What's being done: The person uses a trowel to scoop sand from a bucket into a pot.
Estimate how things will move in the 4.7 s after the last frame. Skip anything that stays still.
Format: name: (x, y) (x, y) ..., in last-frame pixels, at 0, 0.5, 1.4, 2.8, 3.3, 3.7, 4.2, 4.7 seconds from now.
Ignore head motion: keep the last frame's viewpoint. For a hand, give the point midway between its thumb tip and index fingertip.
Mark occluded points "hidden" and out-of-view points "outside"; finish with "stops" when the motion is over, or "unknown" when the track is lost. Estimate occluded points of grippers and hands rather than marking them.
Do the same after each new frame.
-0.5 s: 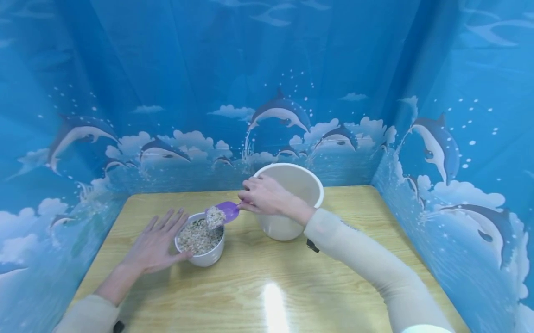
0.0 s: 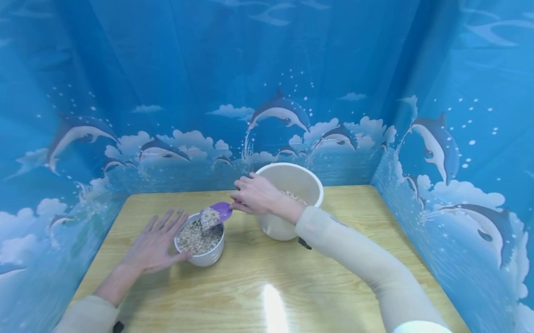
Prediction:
right hand: (233, 205) (228, 205) (223, 207) (232, 205) (229, 201) (231, 198) (230, 194) (242, 195)

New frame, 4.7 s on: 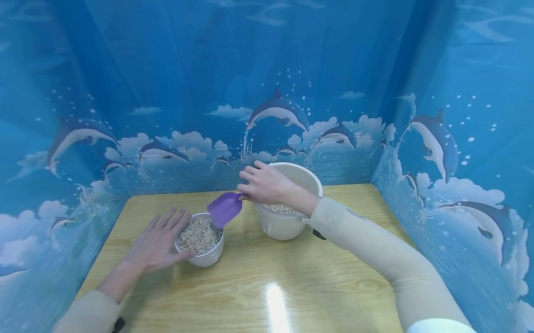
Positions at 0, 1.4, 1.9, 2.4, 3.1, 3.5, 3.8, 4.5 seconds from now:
purple plastic trowel: (227, 207) (281, 187) (292, 187) (291, 191) (290, 197) (290, 199) (291, 200) (290, 204)
left hand: (191, 232) (241, 214) (255, 211) (259, 208) (264, 206) (263, 206) unknown
right hand: (241, 195) (299, 182) (307, 181) (304, 184) (302, 190) (301, 191) (300, 191) (299, 195)

